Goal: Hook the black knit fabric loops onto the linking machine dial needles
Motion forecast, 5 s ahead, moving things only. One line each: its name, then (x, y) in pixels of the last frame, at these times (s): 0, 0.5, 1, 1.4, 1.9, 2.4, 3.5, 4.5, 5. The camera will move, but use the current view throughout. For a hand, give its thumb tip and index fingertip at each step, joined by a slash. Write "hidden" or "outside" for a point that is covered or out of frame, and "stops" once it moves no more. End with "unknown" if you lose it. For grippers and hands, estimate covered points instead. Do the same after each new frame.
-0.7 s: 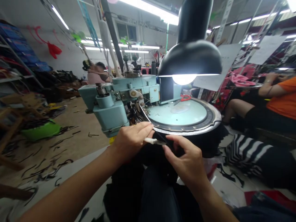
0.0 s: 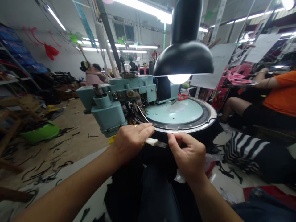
black knit fabric: (157, 156) (157, 156) (186, 147) (166, 151) (166, 152) (165, 149) (177, 148) (188, 153) (191, 151)
white-handled pronged tool: (155, 142) (157, 143) (160, 142) (139, 142) (153, 138) (153, 135) (163, 141) (175, 137) (178, 139)
left hand: (151, 132)/(154, 129) (155, 134)/(157, 130) (161, 132)/(162, 125) (155, 142)/(147, 140) (156, 137)/(158, 143) (158, 133)/(159, 144) (170, 139)/(172, 147) (180, 135)/(180, 146) (186, 135)/(186, 148)
right hand: (171, 135)/(169, 140) (170, 134)/(169, 139) (222, 146)/(218, 146) (186, 149)/(180, 140) (172, 142)/(169, 134) (174, 136)/(169, 140) (187, 141)/(183, 136) (197, 134)/(196, 135) (195, 131)/(196, 134)

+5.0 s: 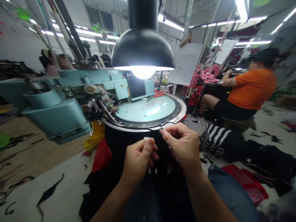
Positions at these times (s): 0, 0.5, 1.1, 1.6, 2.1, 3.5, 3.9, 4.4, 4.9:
black knit fabric: (158, 151) (162, 149) (161, 142) (151, 146) (155, 145) (151, 145) (153, 146) (154, 144) (154, 143)
white-handled pronged tool: (147, 139) (147, 141) (151, 138) (153, 125) (154, 111) (156, 112) (155, 113) (159, 113) (160, 111)
left hand: (153, 135)/(155, 147) (154, 137)/(157, 151) (158, 139)/(158, 152) unknown
right hand: (163, 130)/(164, 132) (173, 139)/(170, 134) (172, 128)/(171, 130) (173, 134)/(172, 130) (173, 127)/(171, 128) (167, 131)/(165, 131) (171, 128)/(169, 129) stops

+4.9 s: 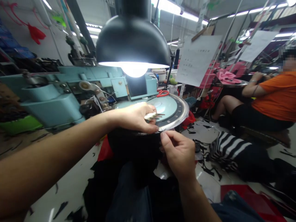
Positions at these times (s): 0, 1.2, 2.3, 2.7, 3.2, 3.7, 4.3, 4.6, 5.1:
black knit fabric: (140, 151) (127, 156) (131, 157) (132, 159) (132, 158) (122, 159) (114, 165) (117, 163) (116, 162)
white-handled pronged tool: (153, 116) (99, 166) (121, 141) (121, 144) (124, 145) (116, 152) (111, 155) (115, 152) (119, 152)
left hand: (154, 128)/(149, 126) (99, 154)/(115, 159) (126, 140)/(131, 154) (128, 139)/(132, 152) (131, 146)/(131, 155) (116, 153)/(118, 143) (116, 139)/(120, 135) (119, 140)/(122, 135) (122, 140)/(126, 135)
right hand: (163, 134)/(159, 138) (144, 150)/(144, 153) (143, 144)/(142, 145) (143, 142)/(143, 144) (142, 143)/(143, 140) (129, 149)/(128, 144) (133, 144)/(129, 142) (138, 142)/(137, 141) (139, 142)/(135, 142)

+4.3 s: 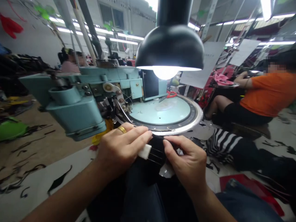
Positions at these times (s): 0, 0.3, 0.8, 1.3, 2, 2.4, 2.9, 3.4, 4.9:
black knit fabric: (154, 162) (155, 160) (154, 158) (150, 154) (153, 152) (151, 153) (151, 153) (150, 161) (149, 164)
white-handled pronged tool: (148, 153) (151, 150) (156, 150) (160, 131) (160, 129) (156, 131) (159, 130) (152, 149) (150, 147)
left hand: (148, 138)/(153, 133) (151, 138)/(156, 133) (155, 138)/(159, 133) (155, 127)/(155, 132) (156, 127)/(156, 134) (154, 128)/(160, 133) (154, 128)/(157, 130) (152, 136)/(158, 133) (150, 137)/(155, 134)
right hand: (166, 141)/(162, 139) (169, 139)/(168, 138) (170, 139)/(167, 139) (170, 138)/(167, 140) (171, 137)/(167, 137) (166, 138)/(163, 141) (169, 136)/(165, 138) (167, 139)/(164, 140) (163, 140)/(161, 140)

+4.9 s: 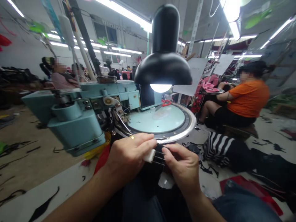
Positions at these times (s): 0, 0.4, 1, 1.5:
white-handled pronged tool: (152, 157) (156, 156) (161, 154) (162, 155)
left hand: (151, 146)/(156, 143) (156, 146)/(159, 143) (160, 146)/(162, 142) (162, 145)/(163, 143)
right hand: (164, 149)/(162, 148) (166, 146)/(164, 147) (169, 144)/(166, 146) (169, 143)/(165, 146)

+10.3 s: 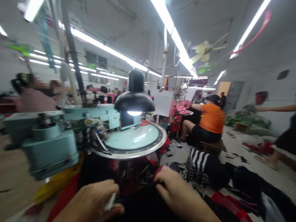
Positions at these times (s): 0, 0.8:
black knit fabric: (139, 204) (126, 191)
right hand: (153, 190)/(150, 193) (135, 166)/(132, 168)

